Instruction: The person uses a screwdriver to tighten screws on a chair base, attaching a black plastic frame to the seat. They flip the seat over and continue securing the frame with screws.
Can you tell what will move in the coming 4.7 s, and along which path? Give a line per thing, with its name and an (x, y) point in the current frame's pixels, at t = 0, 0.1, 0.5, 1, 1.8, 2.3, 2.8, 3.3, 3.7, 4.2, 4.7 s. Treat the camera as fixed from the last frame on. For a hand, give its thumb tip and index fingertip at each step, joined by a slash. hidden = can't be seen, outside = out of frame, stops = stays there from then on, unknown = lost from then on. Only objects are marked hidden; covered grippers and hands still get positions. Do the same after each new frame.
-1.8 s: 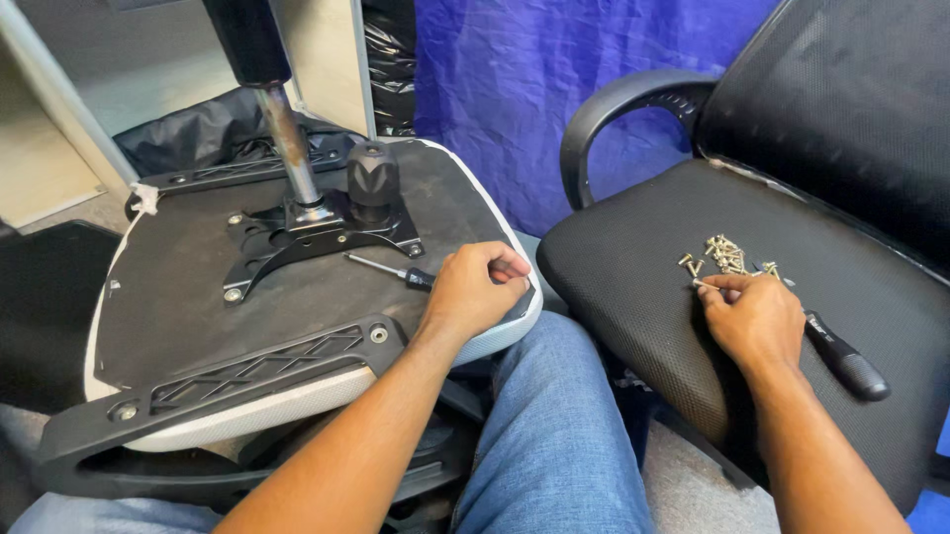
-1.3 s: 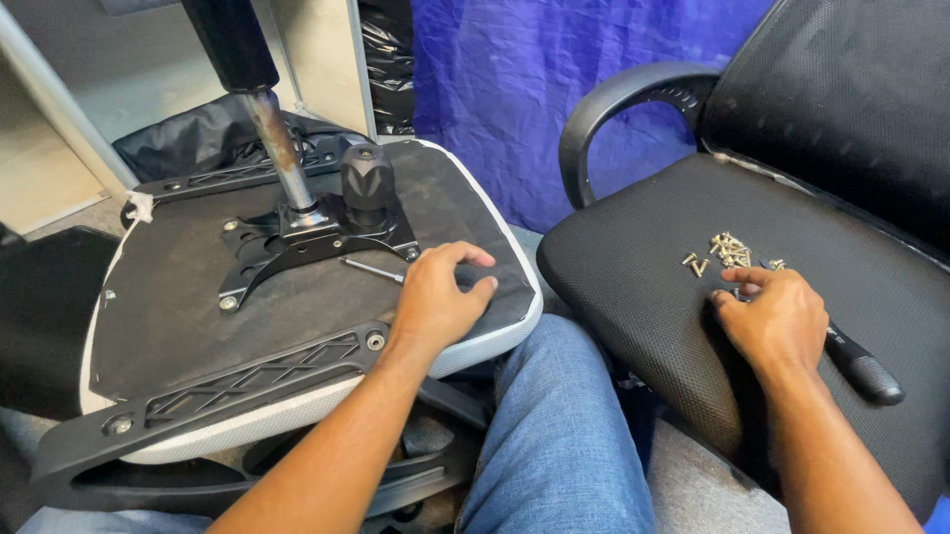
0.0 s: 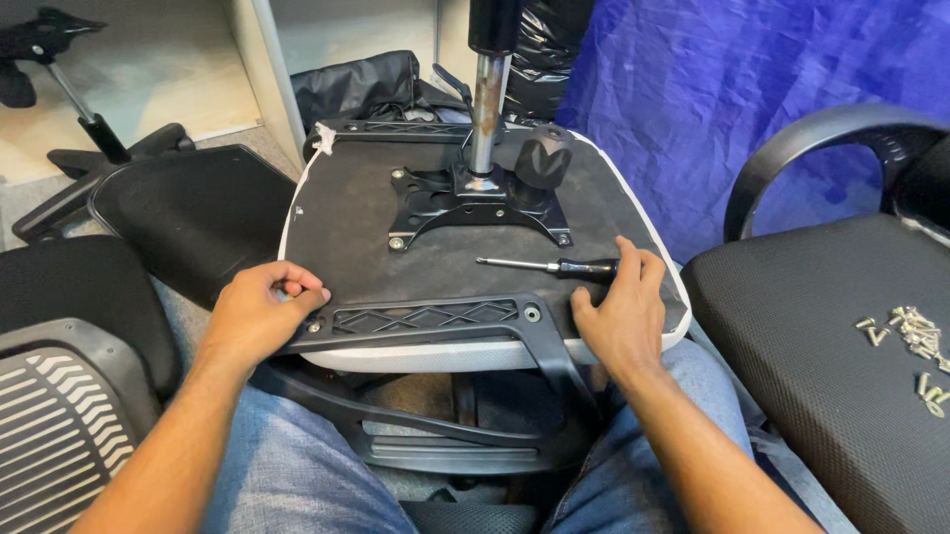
short black-handled screwdriver: (567, 268) (567, 268) (570, 250) (565, 244) (400, 196) (319, 224) (306, 238) (298, 250) (328, 245) (309, 250) (307, 244)
left hand: (322, 297)/(314, 292) (326, 301)/(320, 298) (348, 304)/(336, 301) (325, 298)/(337, 298) (316, 326)/(319, 300) (341, 323)/(345, 312) (340, 329)/(344, 319) (337, 338)/(345, 326) (337, 341)/(345, 324) (345, 379)/(337, 313) (326, 369)/(330, 317)
right hand: (582, 290)/(624, 236) (583, 281)/(619, 236) (589, 261)/(603, 235) (585, 256)/(604, 234) (430, 164)/(457, 95) (308, 198)/(318, 101) (283, 224)/(283, 122) (296, 239)/(263, 149) (311, 143)/(312, 162) (275, 208)/(274, 137) (298, 211)/(256, 137)

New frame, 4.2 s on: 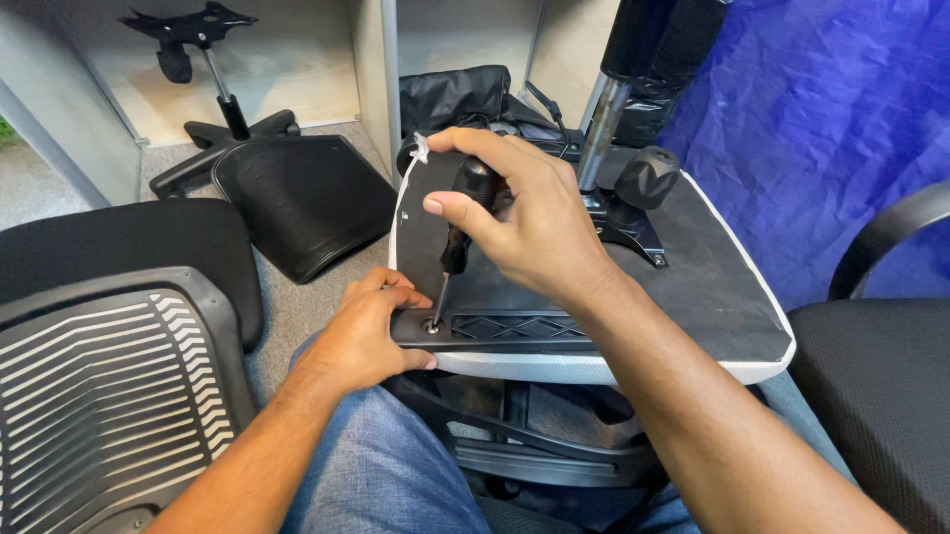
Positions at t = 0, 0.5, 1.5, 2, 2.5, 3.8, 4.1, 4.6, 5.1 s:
short black-handled screwdriver: (457, 246) (452, 240) (804, 305) outside outside outside stops
black-handled flathead screwdriver: hidden hidden hidden outside outside outside (811, 329) (579, 271) (479, 235)
left hand: (429, 370)/(430, 306) (414, 357)/(424, 309) (488, 378)/(495, 302) (643, 382)/(656, 330) (695, 397)/(716, 355) (566, 360)/(575, 326) (506, 349)/(513, 316) (424, 342)/(425, 298) (414, 320)/(420, 307)
right hand: (428, 203)/(437, 139) (442, 208)/(419, 137) (805, 331)/(799, 306) (947, 404)/outside outside outside (813, 364)/(805, 332) (622, 299)/(602, 260) (500, 214)/(501, 159)

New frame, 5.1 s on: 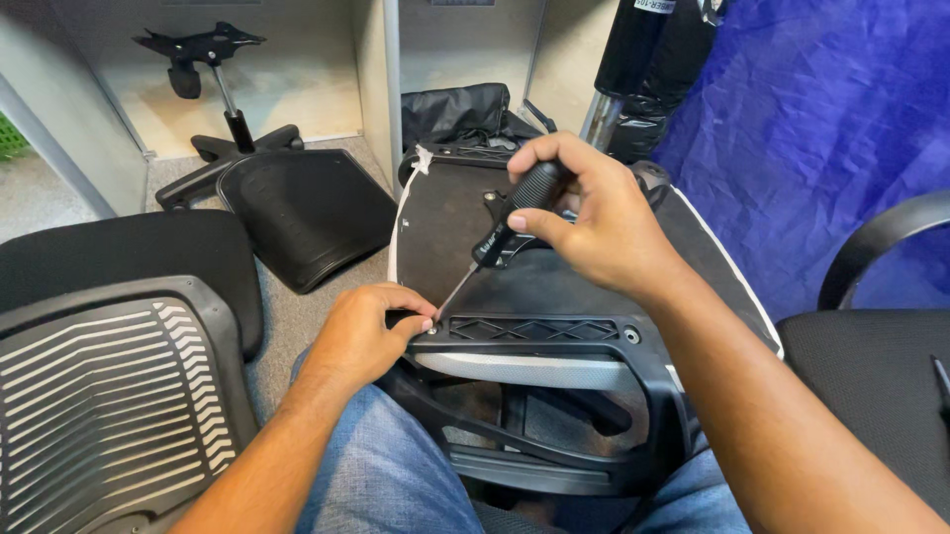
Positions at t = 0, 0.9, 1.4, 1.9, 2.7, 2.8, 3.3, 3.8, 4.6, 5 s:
black-handled flathead screwdriver: (496, 240) (445, 237) (434, 242) (426, 244) (427, 249) (431, 251) (445, 246) (450, 249) (430, 258) (436, 259)
left hand: (425, 326)/(431, 313) (428, 331)/(429, 318) (422, 336)/(427, 320) (426, 332)/(429, 323) (427, 337)/(430, 326) (426, 338)/(430, 327) (435, 270)/(458, 239) (440, 270)/(456, 246) (424, 276)/(440, 249) (439, 293)/(454, 266)
right hand: (513, 222)/(515, 169) (444, 213)/(438, 148) (415, 188)/(414, 155) (402, 218)/(402, 152) (413, 230)/(393, 165) (423, 231)/(398, 170) (447, 218)/(426, 173) (429, 216)/(426, 141) (408, 238)/(386, 159) (417, 235)/(408, 157)

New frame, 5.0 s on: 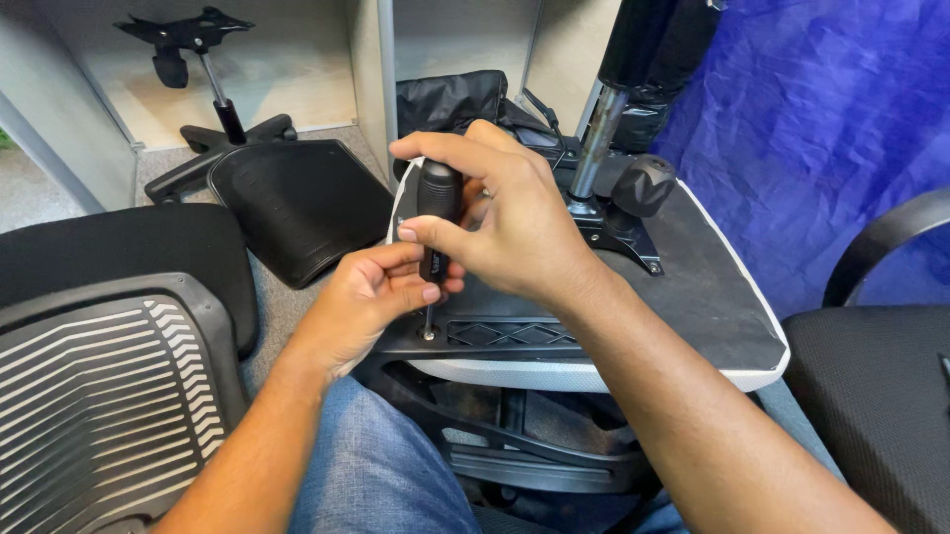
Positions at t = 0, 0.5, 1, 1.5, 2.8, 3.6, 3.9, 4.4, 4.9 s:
left hand: (436, 291)/(452, 262) (426, 336)/(432, 325) (431, 339)/(432, 332) (426, 341)/(429, 335) (446, 257)/(460, 230) (453, 255)/(461, 217) (459, 259)/(447, 234) (440, 250)/(434, 219) (442, 257)/(445, 225)
right hand: (413, 232)/(401, 148) (417, 228)/(424, 131) (404, 227)/(403, 126) (401, 232)/(385, 136) (441, 201)/(413, 149) (438, 187)/(408, 151) (416, 189)/(412, 146) (420, 198)/(417, 152) (437, 196)/(409, 142)

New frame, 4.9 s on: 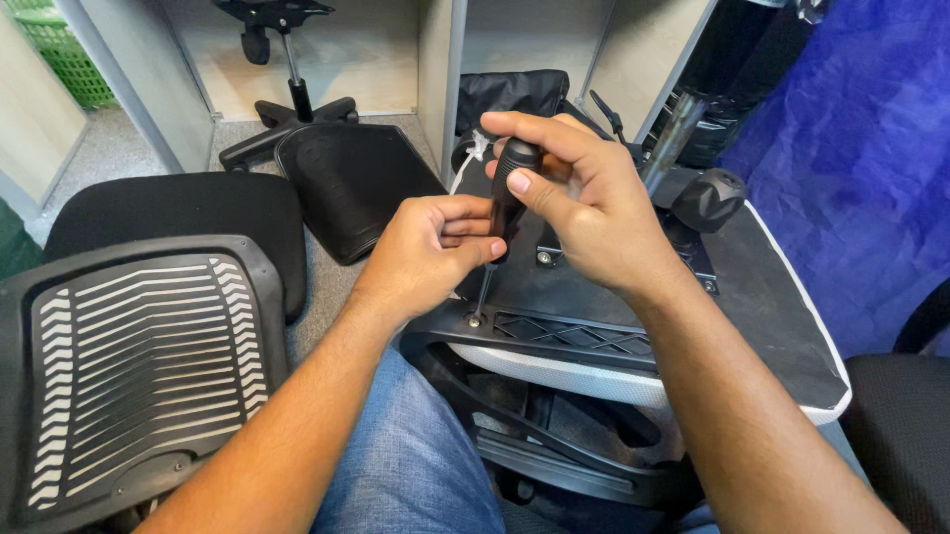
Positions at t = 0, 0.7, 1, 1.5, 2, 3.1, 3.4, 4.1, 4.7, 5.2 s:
left hand: (504, 247)/(509, 216) (506, 253)/(509, 227) (507, 287)/(503, 250) (486, 316)/(490, 301) (481, 325)/(484, 308) (468, 340)/(479, 294) (496, 265)/(502, 229) (510, 248)/(511, 205) (503, 252)/(509, 203) (514, 253)/(503, 223)
right hand: (513, 185)/(492, 128) (496, 181)/(479, 123) (501, 176)/(495, 121) (499, 166)/(501, 121) (482, 165)/(488, 121) (531, 166)/(516, 123) (507, 178)/(508, 141) (513, 166)/(503, 124) (503, 171)/(500, 118) (496, 178)/(495, 131)

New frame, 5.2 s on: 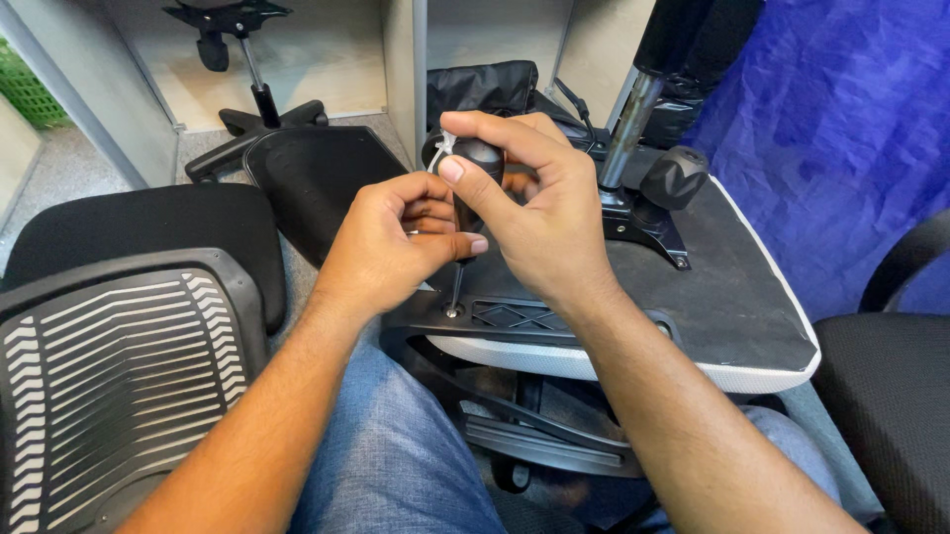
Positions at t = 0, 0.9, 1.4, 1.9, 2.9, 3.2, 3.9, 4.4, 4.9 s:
left hand: (481, 245)/(469, 216) (466, 235)/(468, 195) (468, 246)/(471, 196) (475, 247)/(471, 206) (467, 234)/(481, 194) (467, 237)/(480, 198) (457, 229)/(475, 192) stops
right hand: (453, 171)/(449, 124) (483, 153)/(469, 107) (474, 147)/(460, 103) (466, 155)/(452, 109) (448, 171)/(463, 117) (443, 176)/(461, 124) (443, 170)/(452, 118) stops

